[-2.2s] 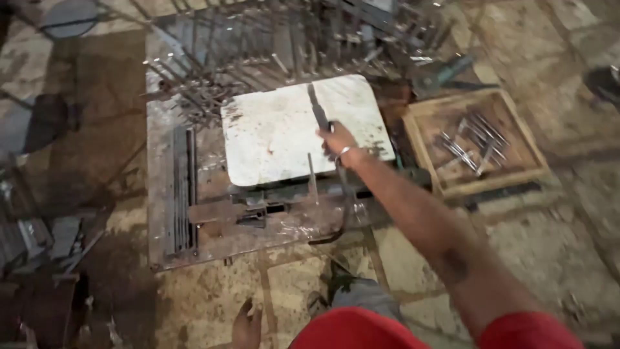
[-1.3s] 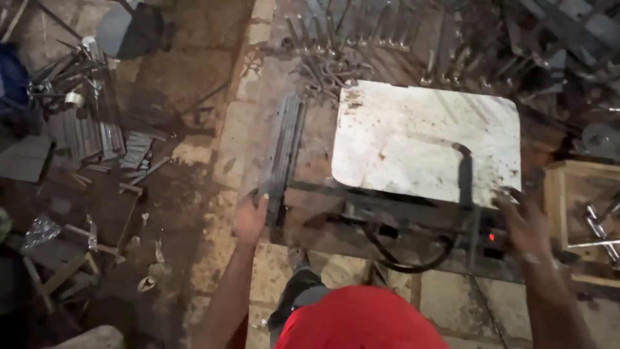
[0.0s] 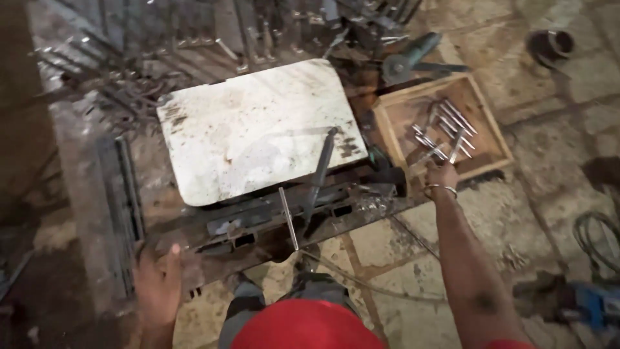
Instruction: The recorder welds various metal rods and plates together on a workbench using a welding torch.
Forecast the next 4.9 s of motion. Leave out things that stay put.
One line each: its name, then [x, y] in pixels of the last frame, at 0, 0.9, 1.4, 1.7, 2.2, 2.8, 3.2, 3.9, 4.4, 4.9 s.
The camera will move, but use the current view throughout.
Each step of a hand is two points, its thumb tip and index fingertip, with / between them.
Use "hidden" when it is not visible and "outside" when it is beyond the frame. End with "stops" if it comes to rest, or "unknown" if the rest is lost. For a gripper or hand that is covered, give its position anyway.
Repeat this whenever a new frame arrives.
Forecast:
shiny steel rod: [433, 150] [405, 224] [187, 250] [191, 245] [193, 241] [204, 236] [199, 238] [199, 239] hidden hidden
dark metal bracket: hidden hidden hidden hidden hidden hidden [223, 269] [191, 287] [189, 252] [213, 238]
left hand: [175, 243]/[155, 235] [184, 230]/[181, 219] [180, 226]/[197, 213] [194, 222]/[213, 220] [194, 231]/[210, 228] [210, 244]/[207, 221] [200, 250]/[208, 221] [199, 246]/[212, 222] [201, 251]/[214, 224] [204, 240]/[214, 226]
right hand: [430, 160]/[438, 161] [416, 221]/[416, 214] [180, 247]/[190, 236] [185, 245]/[199, 234] [255, 285]/[268, 270] [215, 262]/[217, 244] [226, 276]/[230, 262] [186, 287]/[206, 280] [177, 242]/[198, 260] [184, 241]/[222, 238]

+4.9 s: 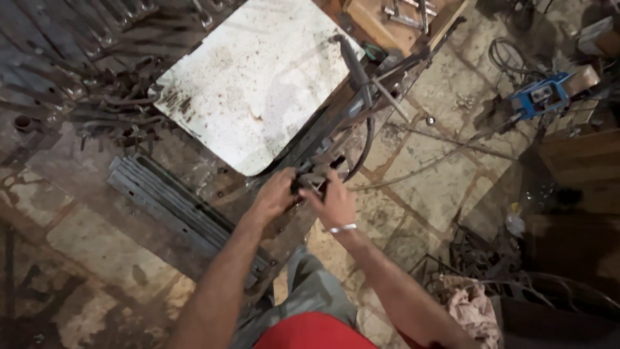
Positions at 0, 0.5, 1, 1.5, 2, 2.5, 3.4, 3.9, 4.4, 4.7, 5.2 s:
black welding torch: [353, 64] [353, 64] [340, 49] [358, 150] [377, 259] [318, 292] [296, 245] [301, 242] [301, 243] [304, 256] [288, 286]
dark metal bracket: [312, 181] [310, 180] [297, 179] [309, 182] [315, 184] [321, 182] [323, 183] [324, 186] [324, 187] [323, 185] [317, 186]
left hand: [298, 194]/[297, 178] [307, 194]/[307, 173] [297, 192]/[291, 177] [313, 195]/[294, 190] [319, 197]/[303, 181] [314, 198]/[311, 180] [311, 201]/[311, 181] [312, 202]/[311, 183] [312, 202]/[310, 181] [311, 201]/[311, 181] [303, 201]/[296, 182]
right hand: [301, 191]/[328, 171] [414, 74]/[415, 73] [351, 68]/[355, 58] [445, 131]/[442, 138] [377, 279]/[371, 276] [311, 311]/[314, 309] [289, 251]/[294, 258] [294, 249]/[293, 255] [294, 249]/[293, 259] [296, 262]/[294, 265] [276, 298]/[282, 293]

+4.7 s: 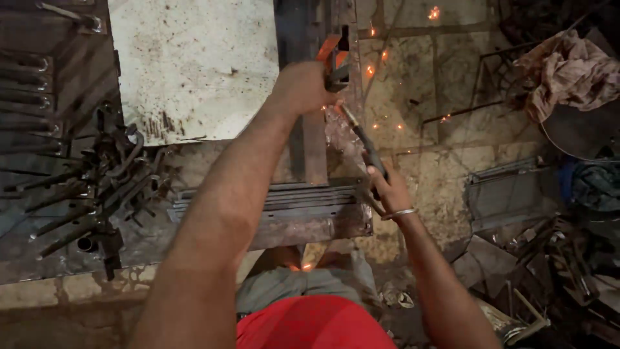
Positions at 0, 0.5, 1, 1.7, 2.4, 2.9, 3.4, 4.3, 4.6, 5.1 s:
black welding torch: [372, 157] [378, 193] [341, 203] [273, 143] [267, 138] [270, 143] [276, 147] [294, 160] [304, 160] [312, 162]
left hand: [338, 104]/[322, 85] [331, 110]/[309, 99] [359, 211]/[344, 233] [277, 138]/[274, 164] [270, 121]/[276, 146] [272, 122]/[277, 150] [274, 130]/[281, 155] [288, 142]/[291, 165] [297, 143]/[305, 155] [306, 138]/[312, 163]
right hand: [369, 168]/[369, 171] [377, 210]/[378, 201] [355, 231]/[370, 207] [258, 181]/[281, 165] [254, 162]/[277, 154] [256, 165]/[277, 156] [260, 166]/[282, 155] [289, 183]/[304, 166] [305, 186]/[317, 167] [316, 181]/[323, 165]

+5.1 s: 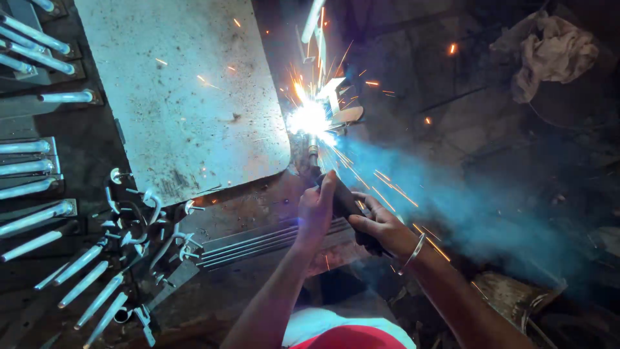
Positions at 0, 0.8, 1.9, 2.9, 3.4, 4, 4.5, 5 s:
black welding torch: [339, 196] [350, 193] [359, 195] [363, 195] stops
left hand: [330, 174]/[336, 194] [339, 175]/[352, 194] [348, 175]/[361, 202] [350, 176]/[363, 201] [351, 176]/[361, 199] [354, 177]/[364, 199] [355, 176]/[366, 201] [352, 176]/[362, 197]
right hand: [351, 217]/[349, 195] [366, 214]/[361, 192] [376, 212]/[371, 189] [379, 213]/[372, 188] [380, 213]/[372, 189] stops

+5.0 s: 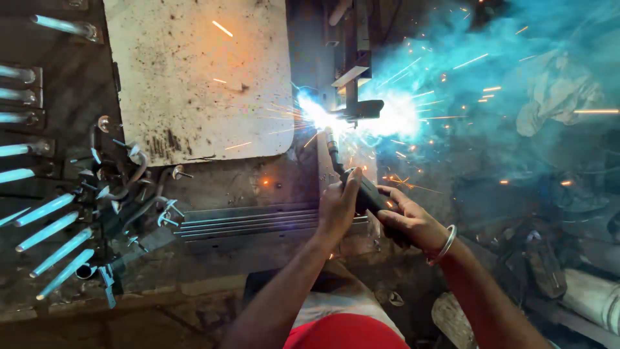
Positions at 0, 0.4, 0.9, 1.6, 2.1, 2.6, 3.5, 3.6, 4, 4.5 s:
black welding torch: [367, 192] [369, 191] [376, 190] [392, 198] [417, 161] outside [394, 74] [401, 75] [385, 72] [375, 79]
left hand: [357, 171]/[360, 195] [360, 171]/[363, 196] [366, 172]/[367, 196] [420, 212]/[412, 222] [430, 169]/[418, 181] [463, 181]/[438, 167] [428, 65]/[404, 69] [424, 71]/[398, 77] [407, 68]/[374, 95] [395, 73]/[370, 94]
right hand: [382, 212]/[375, 188] [384, 212]/[377, 188] [391, 212]/[384, 185] [411, 222]/[407, 193] [439, 167]/[429, 155] outside [410, 64]/[398, 60] [411, 66]/[394, 63] [407, 62]/[384, 61] [399, 65]/[394, 64]

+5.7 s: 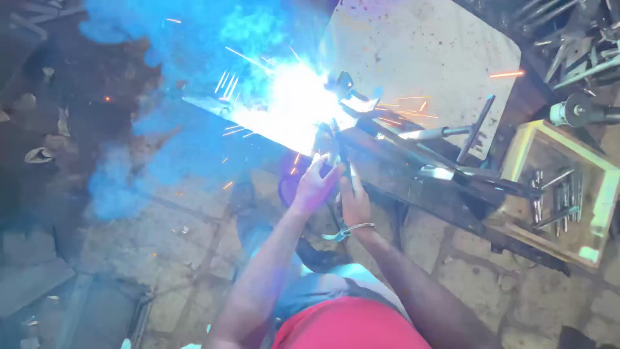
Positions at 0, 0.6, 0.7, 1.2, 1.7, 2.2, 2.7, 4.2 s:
black welding torch: [342, 155] [343, 155] [344, 157] [343, 157] [347, 158] [346, 158] [346, 158] [343, 203]
left hand: [341, 167]/[323, 153] [343, 167]/[323, 156] [343, 168]/[325, 156] [343, 169]/[323, 155] [344, 170]/[324, 155] [345, 169]/[324, 154] [344, 169]/[326, 155] [325, 268]/[317, 236]
right hand: [343, 178]/[342, 173] [345, 178]/[340, 185] [344, 178]/[340, 186] [345, 181]/[340, 180] [346, 178]/[344, 186] [346, 179]/[344, 186] [345, 181]/[346, 180] [339, 223]/[346, 208]

